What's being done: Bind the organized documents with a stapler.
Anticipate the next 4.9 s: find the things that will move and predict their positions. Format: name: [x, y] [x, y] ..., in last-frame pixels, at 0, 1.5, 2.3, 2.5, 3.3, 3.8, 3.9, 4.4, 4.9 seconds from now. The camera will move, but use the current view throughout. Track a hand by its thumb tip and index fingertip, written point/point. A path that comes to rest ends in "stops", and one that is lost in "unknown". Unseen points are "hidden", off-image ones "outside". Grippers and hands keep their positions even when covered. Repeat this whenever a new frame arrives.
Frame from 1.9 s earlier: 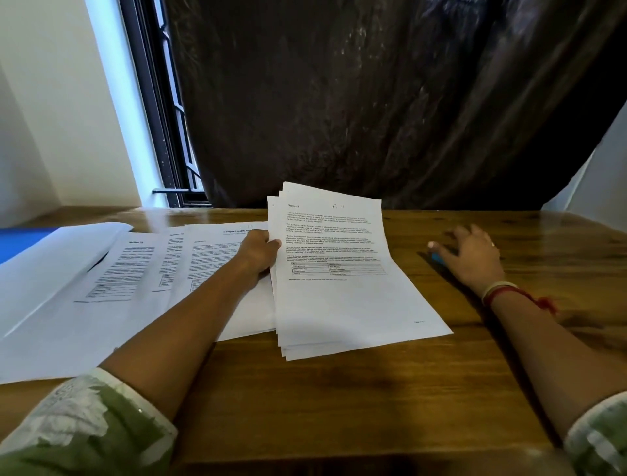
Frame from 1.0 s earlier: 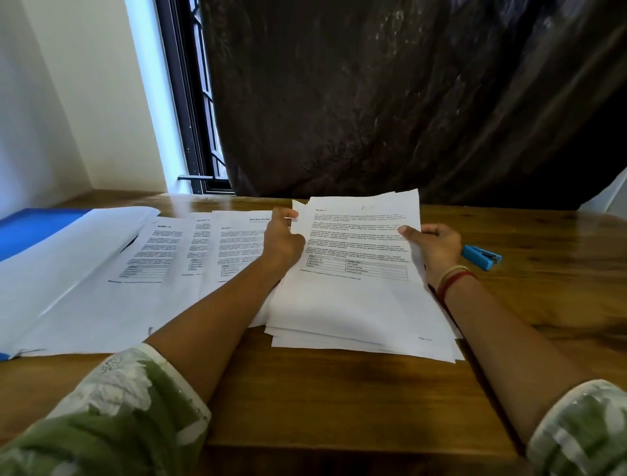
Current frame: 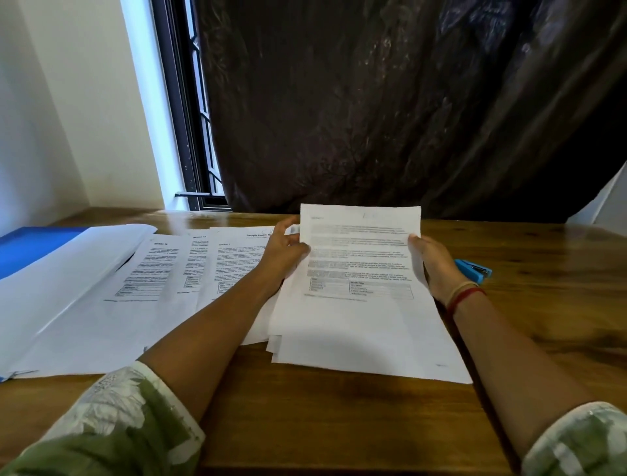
stack of printed white papers: [361, 289] [356, 288] [355, 295] [354, 297] [350, 302] [348, 296] [348, 295] [353, 302] [346, 300]
printed white sheet: hidden hidden hidden hidden hidden [426, 262] [429, 265] [495, 151] [399, 263]
left hand: [311, 247]/[300, 221] [310, 239]/[311, 235] [310, 247]/[313, 248] [307, 240]/[312, 244] [312, 245]/[314, 236] [302, 247]/[306, 238] [303, 247]/[306, 238] [305, 251]/[309, 244] [301, 240]/[304, 241]
right hand: [407, 235]/[397, 241] [416, 235]/[411, 234] [439, 216]/[409, 224] [401, 242]/[411, 234] [421, 238]/[423, 236] [415, 258]/[413, 249] [431, 247]/[431, 244] [561, 169]/[548, 170] [413, 245]/[409, 243]

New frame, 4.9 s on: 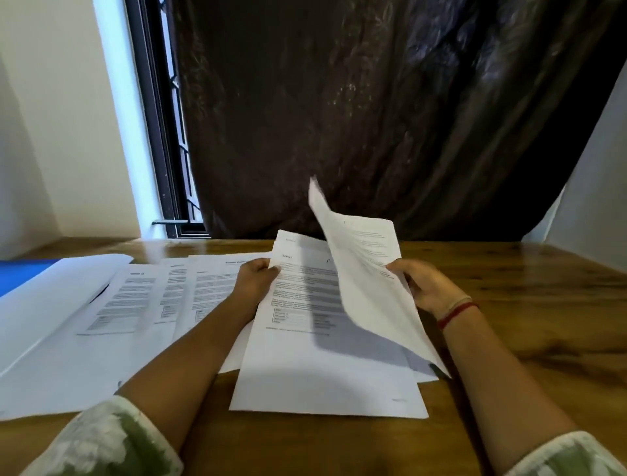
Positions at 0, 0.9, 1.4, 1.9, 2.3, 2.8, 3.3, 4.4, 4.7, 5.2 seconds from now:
stack of printed white papers: [323, 322] [337, 318] [336, 335] [334, 334] [332, 327] [333, 327] [333, 326] [331, 322] [334, 320] [338, 323]
left hand: [279, 266]/[282, 266] [283, 266]/[286, 260] [293, 274]/[295, 269] [294, 277]/[291, 270] [290, 274]/[288, 266] [290, 275]/[282, 248] [294, 277]/[275, 241] [287, 273]/[290, 257] [292, 267]/[275, 244] [292, 272]/[299, 266]
right hand: [383, 267]/[380, 265] [385, 260]/[386, 263] [390, 254]/[396, 263] [395, 246]/[399, 255] [399, 243]/[392, 249] [390, 252]/[386, 248] [389, 251]/[382, 243] [389, 268]/[398, 255] [387, 275]/[396, 264] [416, 254]/[423, 245]

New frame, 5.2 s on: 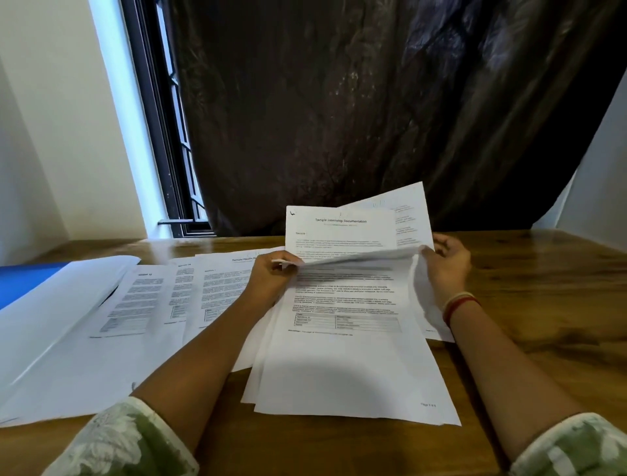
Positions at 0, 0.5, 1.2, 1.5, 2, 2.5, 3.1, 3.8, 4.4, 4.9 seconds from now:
stack of printed white papers: [347, 318] [341, 321] [330, 319] [336, 315] [339, 311] [345, 300] [343, 307] [342, 309] stops
printed white sheet: [409, 236] [443, 152] [392, 249] [368, 220] hidden hidden hidden hidden hidden hidden
left hand: [298, 269]/[305, 262] [298, 258]/[300, 253] [293, 268]/[299, 254] [293, 262]/[294, 251] [290, 260]/[290, 251] [286, 257]/[283, 246] [289, 254]/[278, 234] [294, 265]/[297, 257] [296, 269]/[298, 261] [298, 269]/[287, 248]
right hand: [423, 246]/[430, 237] [524, 111]/[524, 112] [415, 237]/[415, 238] [390, 272]/[389, 267] [385, 266]/[378, 265] [394, 228]/[384, 238] [372, 269]/[390, 245] [388, 250]/[378, 254] [394, 255]/[394, 250] [390, 243]/[385, 248]

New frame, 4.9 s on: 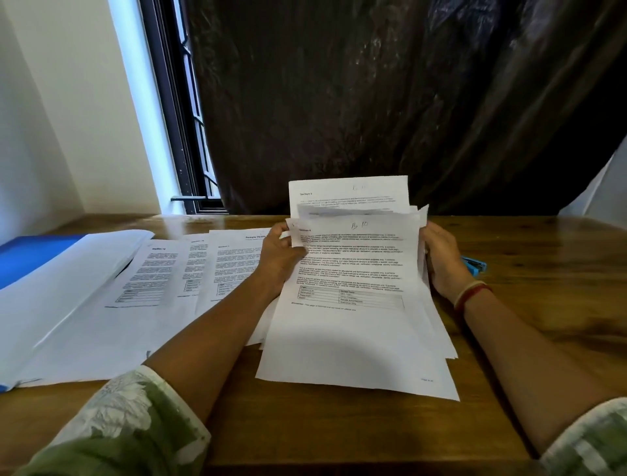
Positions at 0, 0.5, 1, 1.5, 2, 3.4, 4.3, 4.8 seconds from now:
stack of printed white papers: [353, 292] [357, 291] [354, 296] [360, 295] [352, 297] [353, 304] [351, 291] [360, 284]
left hand: [312, 248]/[301, 226] [307, 242]/[311, 239] [310, 249]/[316, 241] [309, 242]/[315, 242] [308, 238]/[309, 241] [315, 243]/[315, 237] [301, 241]/[301, 234] [301, 237]/[304, 233]
right hand: [410, 224]/[404, 229] [411, 227]/[403, 227] [421, 215]/[398, 225] [415, 228]/[420, 224] [421, 220]/[400, 226] [419, 217]/[413, 206] [393, 236]/[390, 233] [386, 259]/[381, 247]

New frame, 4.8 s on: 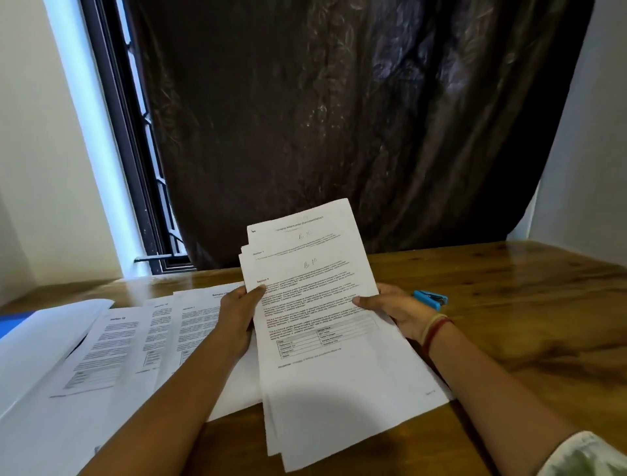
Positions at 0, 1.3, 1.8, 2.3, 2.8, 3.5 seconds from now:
stack of printed white papers: [330, 332] [310, 217] [325, 233] [324, 243] [324, 240] [324, 238]
left hand: [267, 290]/[271, 286] [260, 220]/[247, 201] [291, 258]/[274, 232] [278, 264]/[265, 247] [278, 269]/[274, 254] [272, 274]/[271, 259]
right hand: [352, 303]/[346, 292] [365, 232]/[363, 212] [360, 250]/[370, 222] [369, 253]/[372, 235] [368, 262]/[377, 243] [369, 267]/[371, 250]

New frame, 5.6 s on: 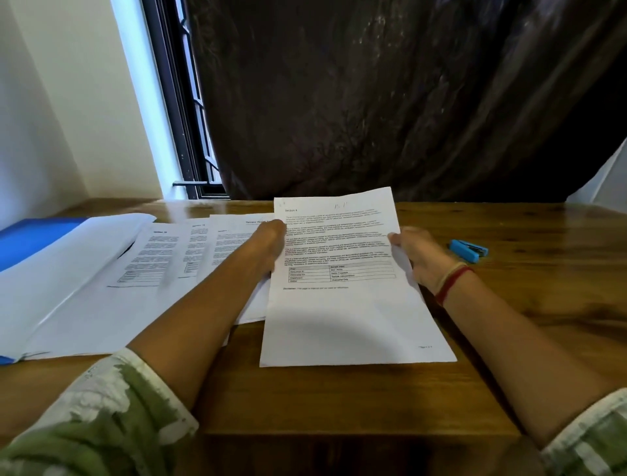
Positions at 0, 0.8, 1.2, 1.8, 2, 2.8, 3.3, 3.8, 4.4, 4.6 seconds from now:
stack of printed white papers: [343, 273] [358, 299] [366, 313] [377, 332] [380, 330] [379, 337] [379, 336] [382, 337] stops
small blue stapler: [468, 251] [468, 251] [468, 251] [468, 251] [468, 251] [436, 230] [391, 220] [395, 218] [385, 221] [377, 223]

